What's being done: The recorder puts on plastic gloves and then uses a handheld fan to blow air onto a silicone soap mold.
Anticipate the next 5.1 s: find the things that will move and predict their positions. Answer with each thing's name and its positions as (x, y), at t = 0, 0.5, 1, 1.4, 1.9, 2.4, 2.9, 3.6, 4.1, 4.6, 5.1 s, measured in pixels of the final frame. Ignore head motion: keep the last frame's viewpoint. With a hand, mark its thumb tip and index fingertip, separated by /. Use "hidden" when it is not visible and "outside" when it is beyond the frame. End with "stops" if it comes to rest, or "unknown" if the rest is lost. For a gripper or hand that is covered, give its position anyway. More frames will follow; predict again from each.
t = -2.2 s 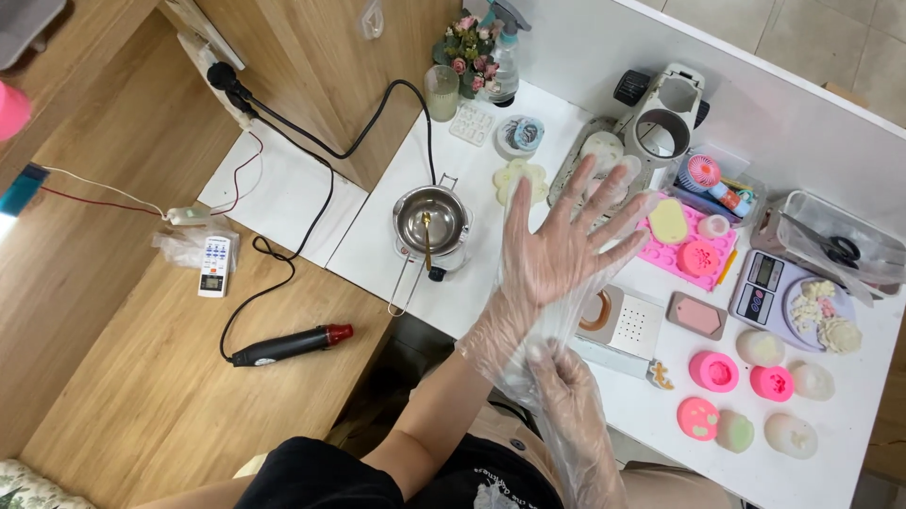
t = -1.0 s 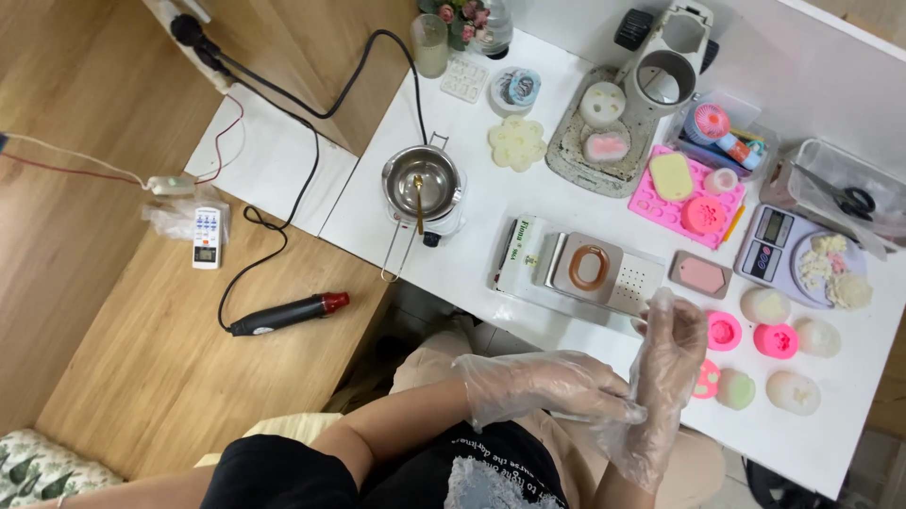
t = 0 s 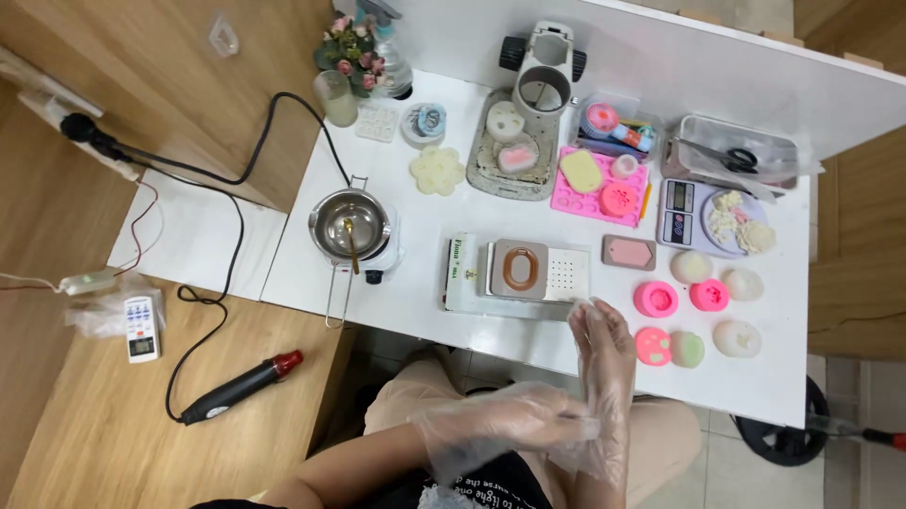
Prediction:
grey silicone mold with orange oval ring: (520, 270) (520, 270) (527, 272) (533, 277) (545, 274) stops
blue and pink handheld fan: (614, 124) (614, 124) (614, 124) (614, 124) (614, 124) (614, 124) (614, 124) (614, 124) (614, 124) (614, 125) (650, 104)
left hand: (587, 430)/(586, 439) (482, 267)/(482, 267) (497, 261)/(501, 259) (504, 262)/(512, 267) (521, 261)/(526, 258) (544, 263)/(536, 256) (526, 290)/(515, 277) (512, 304)/(509, 242) (509, 296)/(511, 238) (502, 305)/(508, 256) (499, 301)/(515, 250)
right hand: (596, 314)/(594, 306) (585, 275)/(578, 273) (562, 264)/(553, 267) (564, 265)/(555, 273) (581, 268)/(571, 269) (584, 274)/(576, 274) (593, 274)/(586, 272) (588, 291)/(597, 286) (605, 273)/(602, 273) (631, 129)/(634, 125) (642, 124)/(662, 100)

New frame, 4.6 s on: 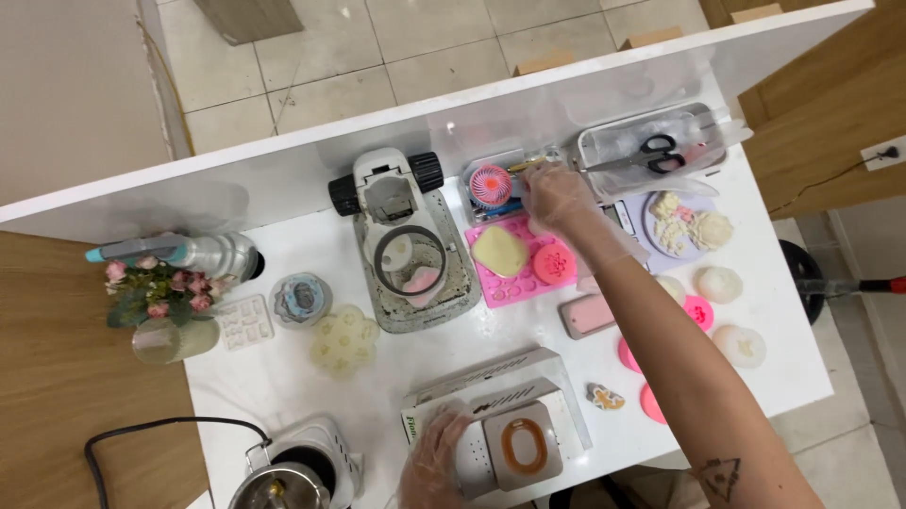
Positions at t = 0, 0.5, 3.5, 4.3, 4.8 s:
grey silicone mold with orange oval ring: (522, 445) (522, 445) hidden (538, 459) (538, 445)
blue and pink handheld fan: (503, 184) (533, 167) hidden (583, 419) (595, 424)
left hand: (486, 478)/(465, 417) (482, 484)/(469, 416) outside (571, 507)/(518, 414) (571, 501)/(517, 401)
right hand: (524, 184)/(524, 174) (535, 195)/(545, 159) outside (575, 450)/(576, 418) (595, 449)/(590, 410)

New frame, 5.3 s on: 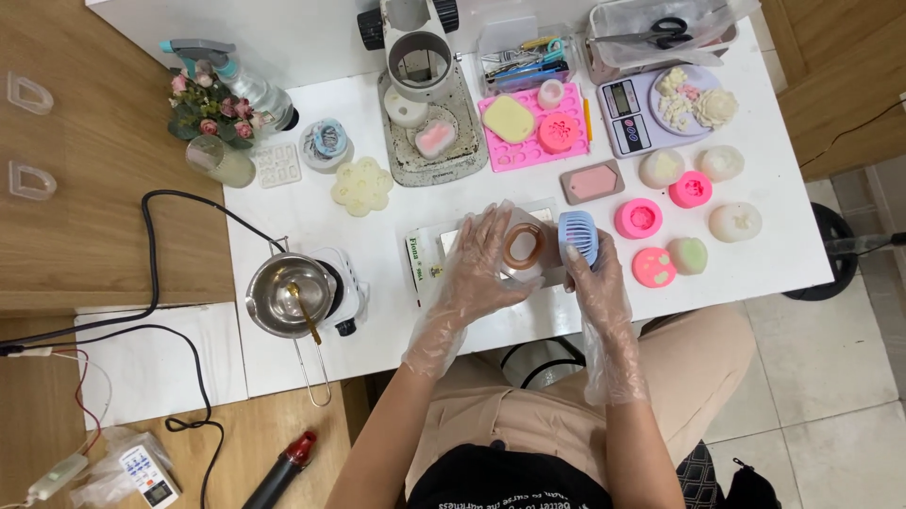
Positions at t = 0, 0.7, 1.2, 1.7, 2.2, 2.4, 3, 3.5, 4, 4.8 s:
grey silicone mold with orange oval ring: (522, 246) (515, 250) (516, 252) (512, 250) (511, 251) (512, 250) (512, 252) (512, 254) (510, 259) (511, 263)
blue and pink handheld fan: (578, 249) (591, 244) (579, 249) (558, 250) (559, 250) (560, 249) (561, 250) (557, 253) stops
left hand: (535, 286)/(504, 206) (527, 283)/(494, 207) (523, 288)/(492, 206) (524, 287)/(494, 208) (522, 288)/(494, 209) (521, 286)/(496, 209) (521, 288)/(498, 212) (518, 291)/(497, 214) (517, 295)/(497, 221) (518, 296)/(497, 222)
right hand: (567, 247)/(575, 233) (581, 233)/(582, 236) (571, 230)/(578, 231) (546, 239)/(558, 227) (547, 237)/(560, 226) (548, 238)/(561, 225) (551, 238)/(560, 223) (547, 242)/(554, 227) (542, 249)/(549, 231) (546, 251)/(550, 234)

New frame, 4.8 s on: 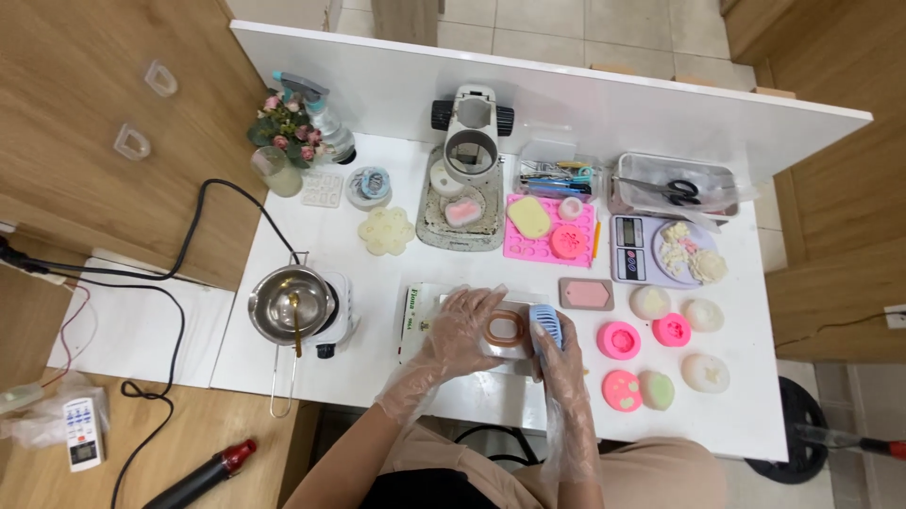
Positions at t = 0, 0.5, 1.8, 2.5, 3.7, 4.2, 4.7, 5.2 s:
blue and pink handheld fan: (544, 336) (545, 337) (548, 332) (559, 324) (551, 319) (551, 316) (549, 320) (547, 323)
left hand: (502, 362)/(501, 288) (500, 367)/(496, 293) (504, 364)/(492, 290) (506, 361)/(497, 290) (503, 360)/(497, 282) (498, 337)/(503, 279) (505, 317)/(502, 276) (491, 317)/(498, 285)
right hand: (538, 326)/(546, 314) (537, 327)/(544, 315) (547, 321)/(547, 311) (559, 315)/(559, 304) (550, 312)/(556, 302) (546, 308)/(555, 301) unknown

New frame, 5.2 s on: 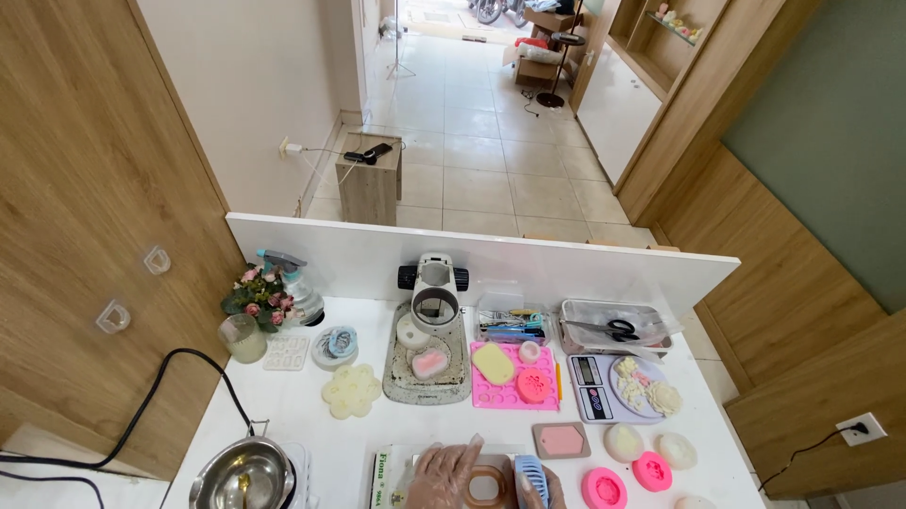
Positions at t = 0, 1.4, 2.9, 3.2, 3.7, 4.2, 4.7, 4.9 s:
grey silicone mold with orange oval ring: (483, 485) (491, 477) (485, 480) (486, 478) (486, 467) (492, 440) (491, 432) (491, 432)
perforated metal tray: (486, 498) (486, 498) (486, 498) (486, 490) (474, 477) (480, 450) (480, 441) (480, 441)
white and green cardboard box: (444, 479) (444, 479) (444, 479) (443, 482) (450, 464) (457, 445) stops
blue and pink handheld fan: (529, 481) (540, 482) (532, 482) (541, 484) (539, 482) (547, 448) (542, 437) (541, 436)
left hand: (469, 479)/(472, 439) outside/(476, 428) outside/(453, 441) outside/(421, 434) (449, 504)/(427, 413) (465, 478)/(427, 401) (434, 459)/(399, 392) (371, 350)/(316, 353)
right hand: (524, 493)/(533, 481) (534, 468)/(537, 456) (523, 470)/(530, 458) (534, 473)/(534, 461) (533, 472)/(536, 457) (543, 435)/(546, 429) (534, 424)/(541, 421) (535, 423)/(541, 418)

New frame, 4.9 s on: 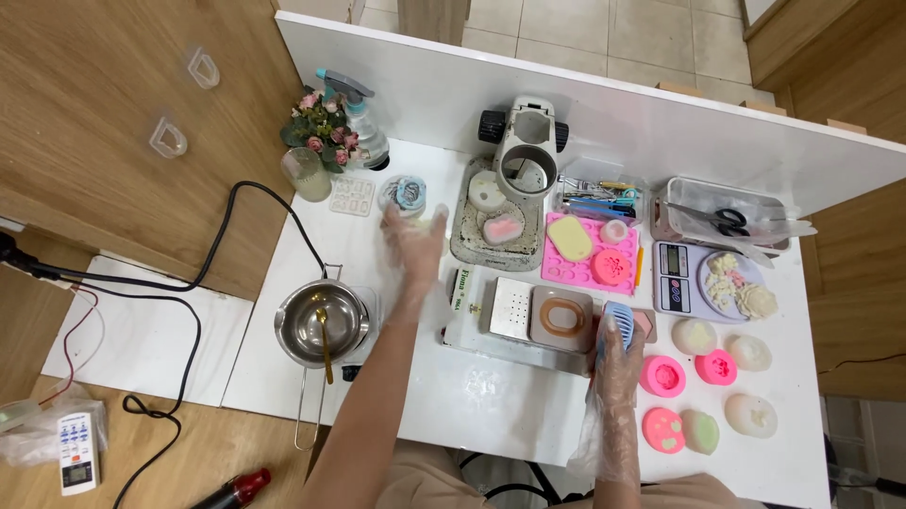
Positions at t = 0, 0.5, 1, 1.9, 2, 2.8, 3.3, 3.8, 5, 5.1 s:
blue oval ring piece: (409, 194) (418, 188) (418, 167) (513, 258) (547, 281) (486, 246) (409, 180) (406, 190) stops
left hand: (447, 213)/(386, 205) (436, 199)/(400, 183) (437, 162)/(427, 170) (445, 272)/(523, 242) (506, 317)/(555, 279) (505, 268)/(498, 234) (422, 190)/(400, 173) (416, 200)/(400, 176) stops

